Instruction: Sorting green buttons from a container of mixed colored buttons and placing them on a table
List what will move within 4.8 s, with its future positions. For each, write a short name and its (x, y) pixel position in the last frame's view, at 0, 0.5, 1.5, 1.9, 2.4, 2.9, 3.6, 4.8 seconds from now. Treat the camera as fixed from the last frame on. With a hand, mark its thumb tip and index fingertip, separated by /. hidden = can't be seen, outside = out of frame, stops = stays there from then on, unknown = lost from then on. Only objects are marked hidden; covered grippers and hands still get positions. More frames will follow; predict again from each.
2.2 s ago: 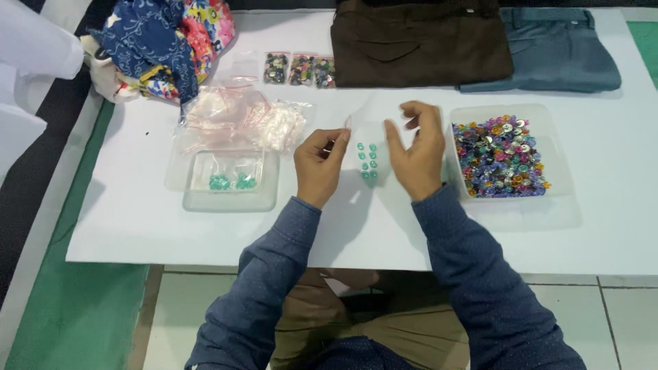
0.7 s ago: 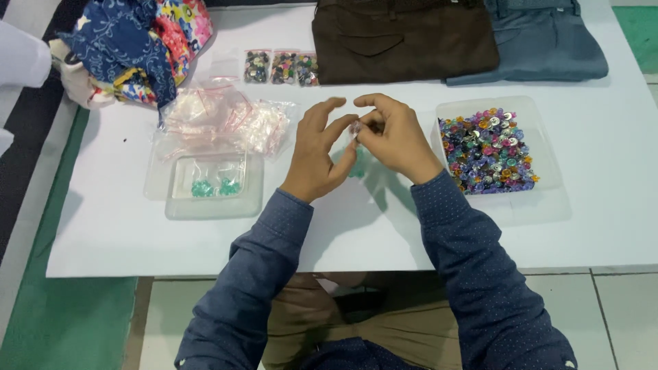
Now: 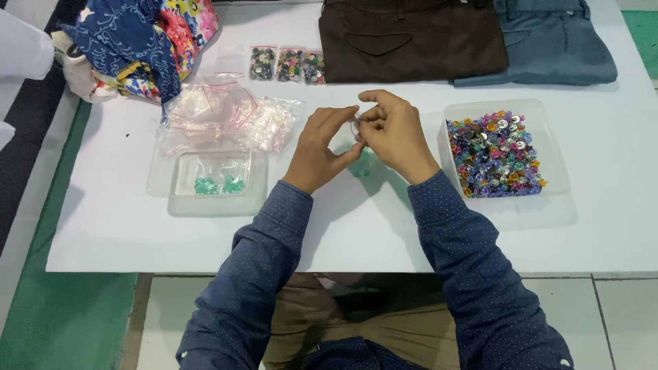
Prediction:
small clear zip bag: (352, 129) (327, 125) (338, 124) (328, 111) (335, 120) (329, 116) (337, 123) (337, 120)
left hand: (362, 143)/(358, 108) (343, 134)/(328, 102) (355, 135)/(341, 108) (344, 120)/(327, 94) (350, 130)/(335, 100) (346, 119)/(328, 96) (353, 132)/(336, 102) (352, 130)/(338, 104)
right hand: (364, 128)/(358, 98) (348, 146)/(353, 132) (349, 112)/(346, 101) (359, 151)/(363, 141) (366, 125)/(364, 120) (369, 103)/(365, 100) (370, 132)/(366, 121) (370, 151)/(365, 142)

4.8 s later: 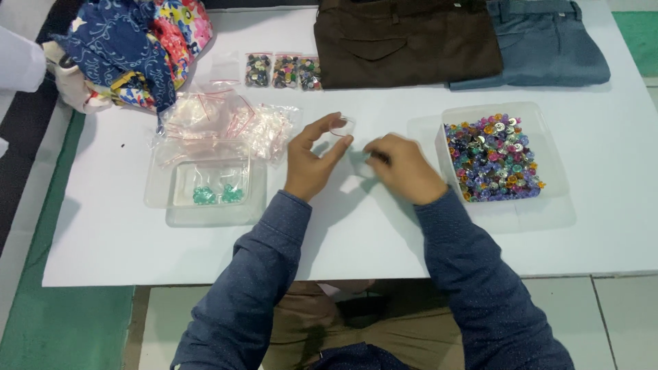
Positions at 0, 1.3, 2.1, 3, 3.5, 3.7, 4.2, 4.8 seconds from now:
small clear zip bag: (338, 131) (360, 147) (350, 150) (339, 150) (195, 158) (155, 170) (177, 174) (173, 186)
left hand: (353, 140)/(339, 114) (343, 148)/(333, 157) (346, 153)/(337, 160) (350, 161)/(329, 126) (198, 167)/(175, 151) (156, 179)/(140, 174) (172, 188)/(172, 184) (181, 206)/(179, 202)
right hand: (371, 160)/(366, 151) (360, 146)/(374, 118) (352, 170)/(357, 146) (352, 146)/(345, 133) (221, 142)/(215, 118) (176, 155)/(173, 141) (183, 169)/(178, 160) (186, 172)/(187, 165)

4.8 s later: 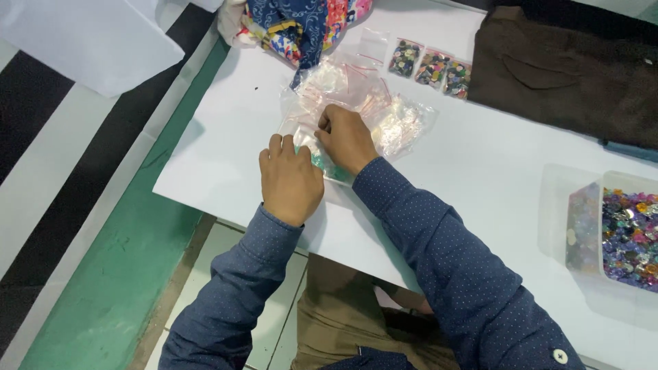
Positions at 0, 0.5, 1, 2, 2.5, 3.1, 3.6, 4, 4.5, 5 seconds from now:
small clear zip bag: (306, 145) (323, 155) (341, 165) stops
left hand: (310, 167)/(305, 162) (337, 165)/(336, 145) (492, 218)/(486, 203) (643, 237)/(643, 238) (644, 265)/outside (625, 244)/(639, 235) (652, 243)/outside outside (645, 240)/(656, 237) outside
right hand: (318, 134)/(322, 128) (347, 136)/(343, 124) (538, 216)/(539, 203) outside outside outside outside/(645, 248) outside outside outside

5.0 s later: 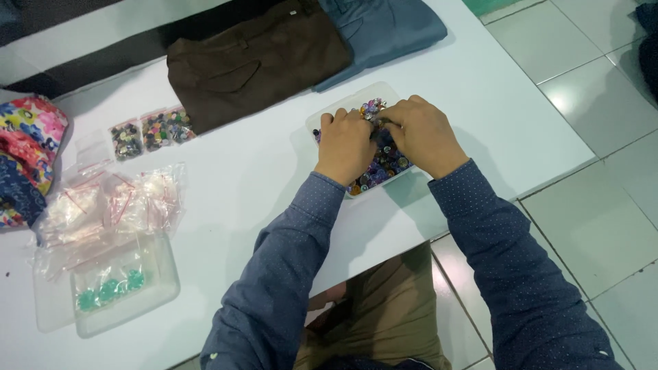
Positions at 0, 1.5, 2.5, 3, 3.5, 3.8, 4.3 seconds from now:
left hand: (367, 142)/(365, 136) (339, 150)/(339, 143) (330, 134)/(333, 130) (326, 125)/(328, 117) (328, 144)/(335, 135) (328, 145)/(335, 138) (337, 147)/(342, 140)
right hand: (388, 125)/(380, 118) (372, 139)/(363, 134) (354, 159)/(347, 145) (355, 135)/(346, 120) (352, 163)/(349, 153) (362, 138)/(361, 136) (369, 131)/(367, 123)

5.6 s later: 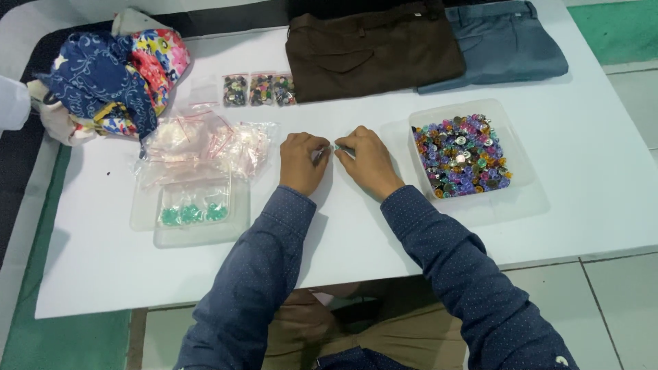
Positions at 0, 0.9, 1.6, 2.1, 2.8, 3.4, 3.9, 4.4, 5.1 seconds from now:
left hand: (326, 152)/(327, 147) (328, 154)/(327, 141) (471, 185)/(477, 185) (456, 155)/(471, 152) (450, 136)/(457, 132) (472, 155)/(495, 155) (468, 142)/(477, 143) (458, 142)/(462, 143) (452, 137)/(448, 135)
right hand: (340, 152)/(337, 144) (343, 156)/(342, 137) (492, 184)/(487, 183) (556, 185)/(521, 163) (483, 159)/(474, 145) (510, 204)/(477, 181) (518, 151)/(503, 130) (504, 154)/(487, 138) (464, 179)/(446, 180)

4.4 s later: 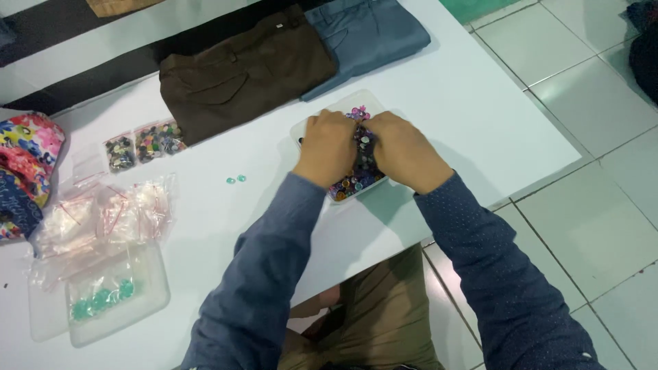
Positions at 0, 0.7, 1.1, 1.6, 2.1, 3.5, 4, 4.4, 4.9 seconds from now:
left hand: (343, 138)/(348, 137) (325, 139)/(323, 137) (314, 133)/(315, 133) (357, 150)/(355, 147) (329, 142)/(325, 141) (346, 158)/(343, 156) (344, 163)/(340, 161) (341, 155)/(342, 148) (293, 178)/(293, 172)
right hand: (378, 139)/(361, 127) (352, 174)/(341, 179) (342, 159)/(332, 153) (376, 128)/(360, 112) (350, 155)/(346, 128) (400, 153)/(388, 155) (369, 149)/(365, 149) (346, 146)/(350, 143) (311, 167)/(311, 160)

